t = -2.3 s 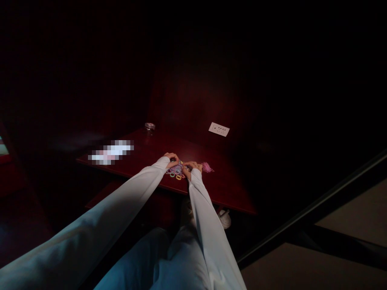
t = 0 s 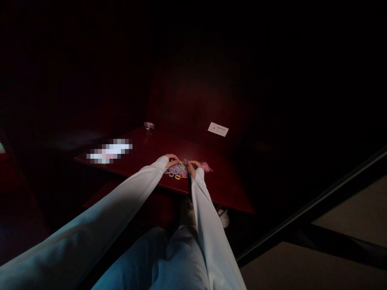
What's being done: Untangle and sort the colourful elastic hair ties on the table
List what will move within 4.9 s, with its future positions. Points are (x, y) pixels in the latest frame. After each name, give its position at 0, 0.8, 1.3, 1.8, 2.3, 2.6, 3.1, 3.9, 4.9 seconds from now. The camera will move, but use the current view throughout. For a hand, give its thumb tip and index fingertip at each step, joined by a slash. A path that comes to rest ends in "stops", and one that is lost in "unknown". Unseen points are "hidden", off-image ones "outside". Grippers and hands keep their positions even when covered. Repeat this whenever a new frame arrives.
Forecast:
left hand: (178, 161)/(178, 162) (181, 166)/(181, 162) (180, 163)/(180, 163) (181, 163)/(180, 163) (181, 164)/(180, 163) (181, 163)/(180, 162) (181, 164)/(181, 163) (180, 157)/(179, 160) (168, 143)/(175, 152)

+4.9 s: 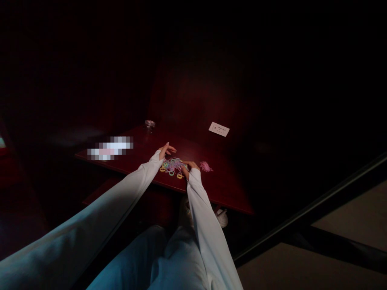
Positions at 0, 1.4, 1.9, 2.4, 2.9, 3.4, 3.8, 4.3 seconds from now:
left hand: (168, 142)/(175, 151) (171, 144)/(175, 154) (173, 146)/(176, 154) (174, 146)/(175, 154) (175, 147)/(176, 155) (176, 149)/(176, 156) (179, 153)/(176, 156) (179, 154)/(176, 157)
right hand: (182, 166)/(181, 164) (206, 156)/(194, 160) (189, 159)/(186, 161) (192, 159)/(188, 158) (179, 170)/(180, 163) (184, 165)/(184, 164) stops

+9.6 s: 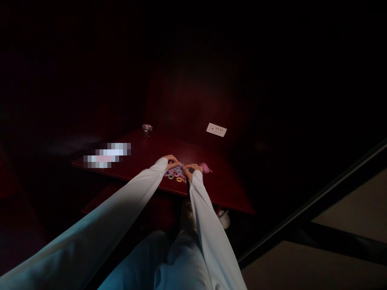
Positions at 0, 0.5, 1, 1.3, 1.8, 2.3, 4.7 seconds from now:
left hand: (180, 163)/(176, 164) (180, 163)/(177, 165) (181, 163)/(180, 163) (181, 163)/(179, 165) (182, 167)/(182, 164) (181, 166)/(178, 166) (162, 154)/(166, 154)

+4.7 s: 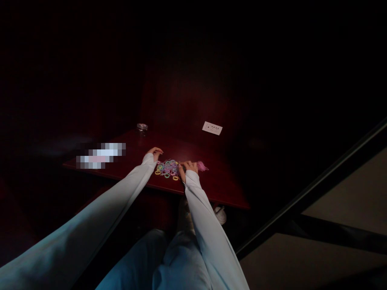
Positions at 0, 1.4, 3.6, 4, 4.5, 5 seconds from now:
left hand: (159, 154)/(162, 154) (159, 159)/(164, 162) (163, 158)/(163, 158) (163, 158)/(163, 158) (166, 153)/(169, 155) (171, 158)/(175, 161)
right hand: (180, 165)/(179, 165) (190, 160)/(184, 167) (185, 164)/(183, 167) (183, 165)/(183, 168) (187, 161)/(184, 172) (194, 158)/(187, 172)

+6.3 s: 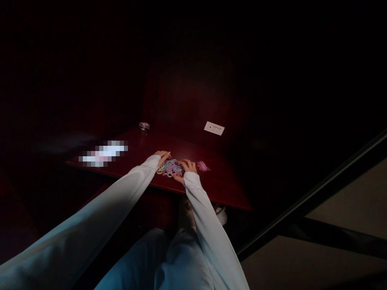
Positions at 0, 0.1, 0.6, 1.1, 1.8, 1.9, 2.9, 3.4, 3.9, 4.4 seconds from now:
left hand: (168, 152)/(170, 158) (169, 153)/(170, 159) (170, 154)/(170, 159) (171, 155)/(170, 160) (171, 155)/(170, 160) (171, 155)/(170, 160) (169, 160)/(170, 161) stops
right hand: (173, 174)/(175, 162) (175, 172)/(177, 163) (182, 166)/(181, 167) (188, 162)/(187, 163) (188, 162)/(187, 164) (189, 161)/(186, 164) (192, 167)/(187, 164) (190, 168)/(188, 166) stops

